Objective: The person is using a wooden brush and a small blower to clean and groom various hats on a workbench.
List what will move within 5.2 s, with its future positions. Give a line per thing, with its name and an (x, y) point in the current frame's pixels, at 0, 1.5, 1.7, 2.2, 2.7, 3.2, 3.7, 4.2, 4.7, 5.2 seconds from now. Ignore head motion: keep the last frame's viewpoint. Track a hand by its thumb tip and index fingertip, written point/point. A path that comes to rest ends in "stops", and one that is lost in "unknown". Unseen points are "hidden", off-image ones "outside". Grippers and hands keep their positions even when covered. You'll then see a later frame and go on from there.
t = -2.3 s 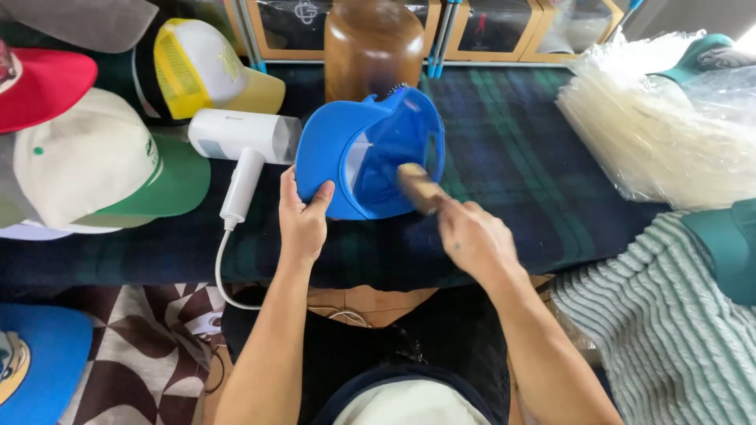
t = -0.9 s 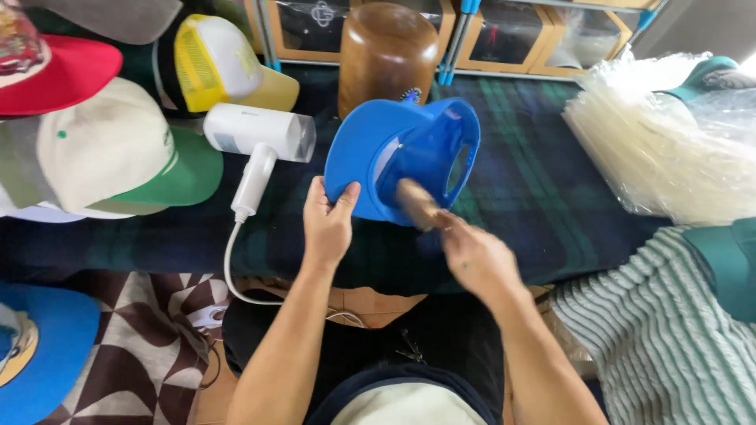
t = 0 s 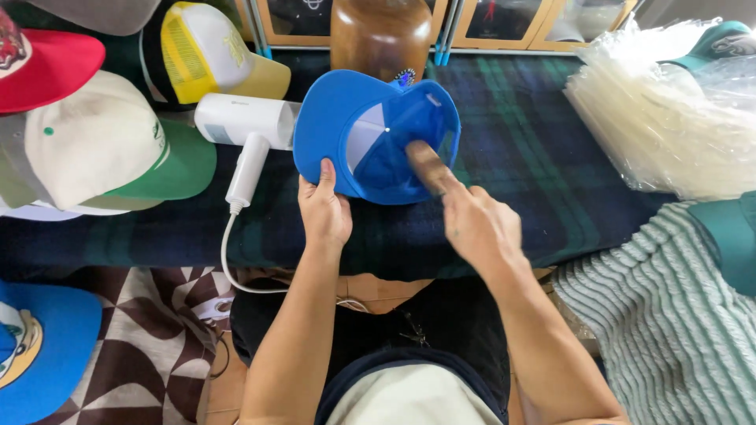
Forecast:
blue baseball cap: (377, 137) (408, 152) (423, 162) (426, 159) (418, 152) (414, 143) (405, 142) stops
wooden brush: (433, 171) (425, 215) (439, 173) (432, 192) (424, 204) (421, 161) (408, 177) (400, 192) (425, 182) (402, 181)
left hand: (326, 159)/(315, 145) (420, 84)/(398, 102) (439, 108)/(430, 97) (432, 119)/(435, 110) (427, 103)/(423, 96) (417, 99)/(414, 92) (402, 90)/(401, 84) (401, 91)/(394, 85) (403, 95)/(394, 90) (405, 98)/(401, 92)
right hand: (449, 198)/(443, 171) (461, 247)/(453, 219) (461, 205)/(449, 181) (452, 216)/(448, 208) (453, 228)/(446, 212) (441, 186)/(431, 171) (438, 193)/(424, 180) (428, 211)/(416, 200) (455, 201)/(445, 192) (424, 200)/(414, 190)

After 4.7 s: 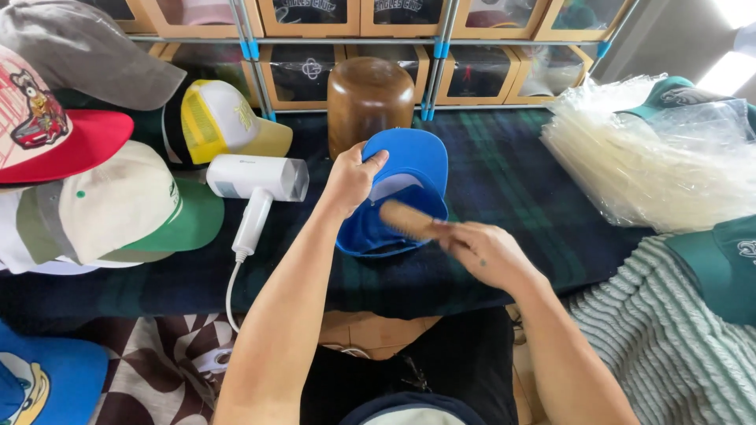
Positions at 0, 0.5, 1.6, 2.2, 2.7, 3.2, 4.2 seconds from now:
blue baseball cap: (396, 192) (396, 190) (412, 195) (415, 192) (399, 190) (384, 168) (384, 215)
wooden brush: (416, 223) (395, 223) (405, 265) (412, 232) (408, 202) (480, 183) (386, 198)
left hand: (390, 149)/(383, 145) (392, 152)/(389, 146) (415, 147)/(411, 145) (421, 146)/(418, 138) (396, 151)/(395, 146) (338, 177)/(313, 178) (344, 241)/(341, 243)
right hand: (444, 240)/(435, 232) (416, 240)/(407, 232) (439, 282)/(423, 268) (440, 251)/(431, 239) (425, 223)/(423, 215) (450, 223)/(472, 230) (411, 230)/(415, 216)

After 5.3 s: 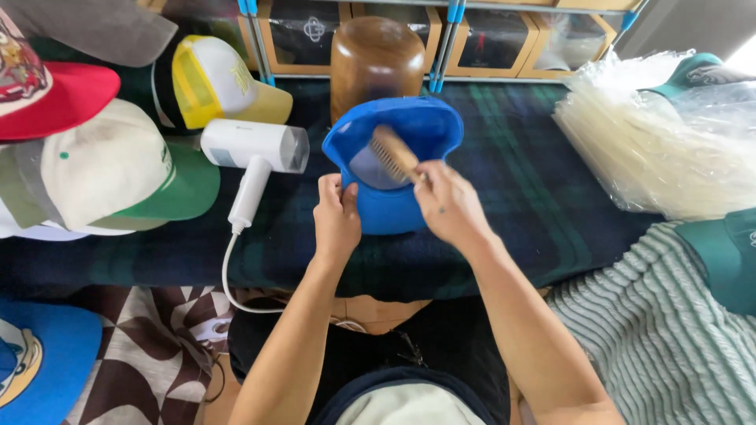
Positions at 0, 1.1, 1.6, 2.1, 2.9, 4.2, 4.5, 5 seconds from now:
blue baseball cap: (391, 165) (391, 172) (392, 168) (390, 172) (404, 173) (390, 162) (378, 160) (393, 164)
wooden brush: (400, 158) (410, 162) (380, 170) (406, 168) (420, 169) (437, 171) (410, 186) (421, 172)
left hand: (350, 186)/(347, 187) (357, 204)/(343, 178) (364, 205)/(345, 173) (363, 205)/(345, 173) (367, 200)/(352, 169) (346, 185)/(335, 151) (334, 184)/(321, 145) (344, 188)/(337, 142)
right hand: (418, 182)/(417, 170) (426, 174)/(431, 175) (399, 186)/(395, 178) (429, 179)/(429, 182) (436, 180)/(438, 184) (455, 196)/(454, 187) (430, 201)/(428, 199) (447, 199)/(437, 184)

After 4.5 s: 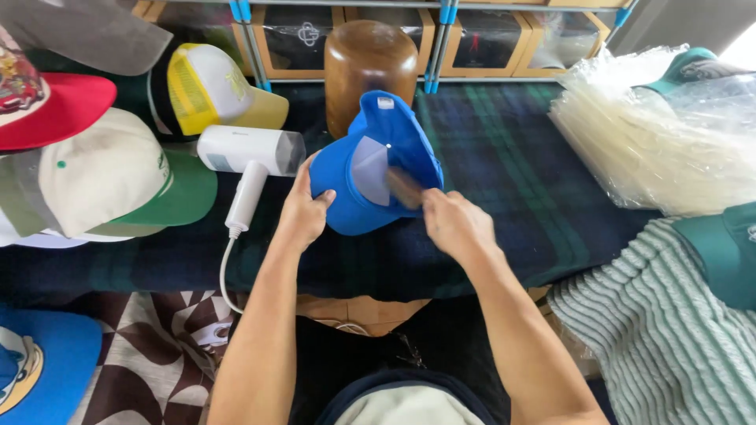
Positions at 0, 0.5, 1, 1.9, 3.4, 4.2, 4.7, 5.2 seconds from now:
blue baseball cap: (377, 165) (391, 169) (399, 163) (391, 158) (389, 171) (393, 168) (389, 164) (394, 169)
wooden brush: (409, 190) (420, 176) (400, 184) (372, 172) (383, 180) (417, 190) (426, 173) (385, 206)
left hand: (332, 190)/(320, 151) (343, 194)/(335, 148) (352, 164)/(345, 111) (349, 209)/(333, 189) (353, 219)/(337, 187) (348, 147)/(347, 132) (345, 142)/(344, 130) (358, 144)/(357, 131)
right hand: (429, 205)/(427, 203) (446, 202)/(436, 188) (420, 211)/(412, 188) (397, 208)/(390, 190) (402, 200)/(400, 189) (435, 210)/(429, 198) (438, 203)/(433, 187) (400, 231)/(392, 210)

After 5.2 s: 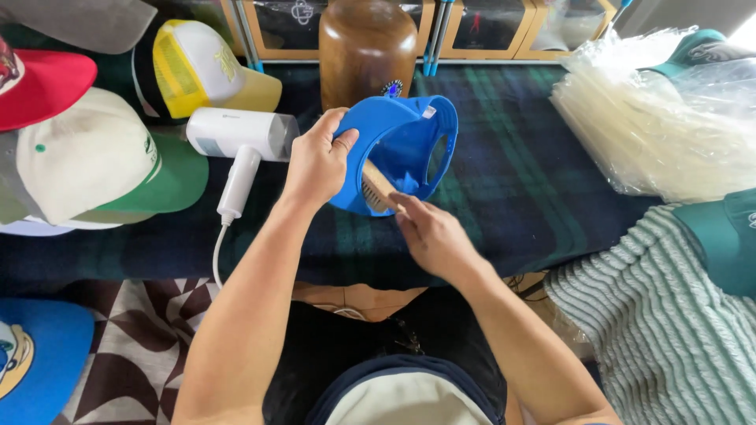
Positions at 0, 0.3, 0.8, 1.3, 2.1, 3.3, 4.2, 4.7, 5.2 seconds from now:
blue baseball cap: (391, 153) (387, 148) (382, 141) (386, 147) (384, 142) (396, 142) (407, 162) (405, 159) (411, 157)
wooden brush: (382, 191) (421, 181) (415, 156) (388, 175) (374, 180) (398, 194) (402, 210) (432, 178) (398, 206)
left hand: (353, 127)/(353, 113) (340, 119)/(336, 103) (334, 165)/(333, 145) (340, 170)/(342, 154) (348, 170)/(347, 161) (374, 92)/(366, 99) (387, 134)/(384, 125) (391, 136)/(388, 127) (407, 122)/(402, 114)
right hand: (397, 217)/(389, 196) (438, 210)/(434, 193) (441, 191)/(438, 170) (401, 199)/(397, 190) (391, 203)/(390, 199) (437, 221)/(418, 198) (435, 233)/(432, 229) (455, 202)/(462, 202) (421, 224)/(409, 215)

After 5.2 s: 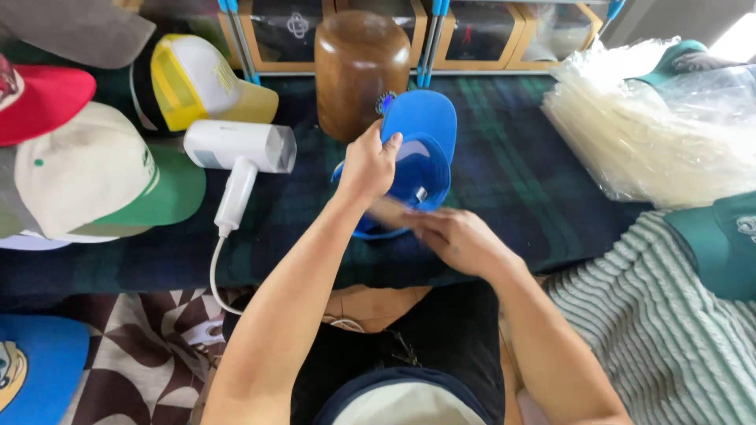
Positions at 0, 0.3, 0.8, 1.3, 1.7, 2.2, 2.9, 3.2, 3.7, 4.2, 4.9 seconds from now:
blue baseball cap: (405, 165) (405, 161) (411, 160) (409, 164) (384, 124) (372, 172) (397, 165) (359, 149) (361, 158) (360, 153) (366, 132)
wooden brush: (393, 214) (397, 206) (413, 218) (414, 192) (425, 172) (412, 158) (423, 116) (414, 126) (446, 151) (457, 164) (390, 201)
left hand: (400, 131)/(396, 124) (396, 127)/(392, 120) (411, 122)/(400, 113) (402, 131)/(397, 120) (340, 121)/(320, 99) (338, 209)/(319, 184) (389, 221)/(378, 202) (364, 196)/(353, 185) (354, 194)/(356, 187) (352, 193)/(353, 184) (362, 184)/(362, 170)
right hand: (416, 231)/(404, 223) (419, 230)/(414, 225) (444, 232)/(434, 225) (431, 210)/(422, 200) (449, 208)/(441, 192) (440, 180)/(433, 172) (440, 147)/(441, 123) (436, 165)/(438, 141) (451, 186)/(462, 178) (465, 197)/(475, 192) (407, 224)/(419, 214)

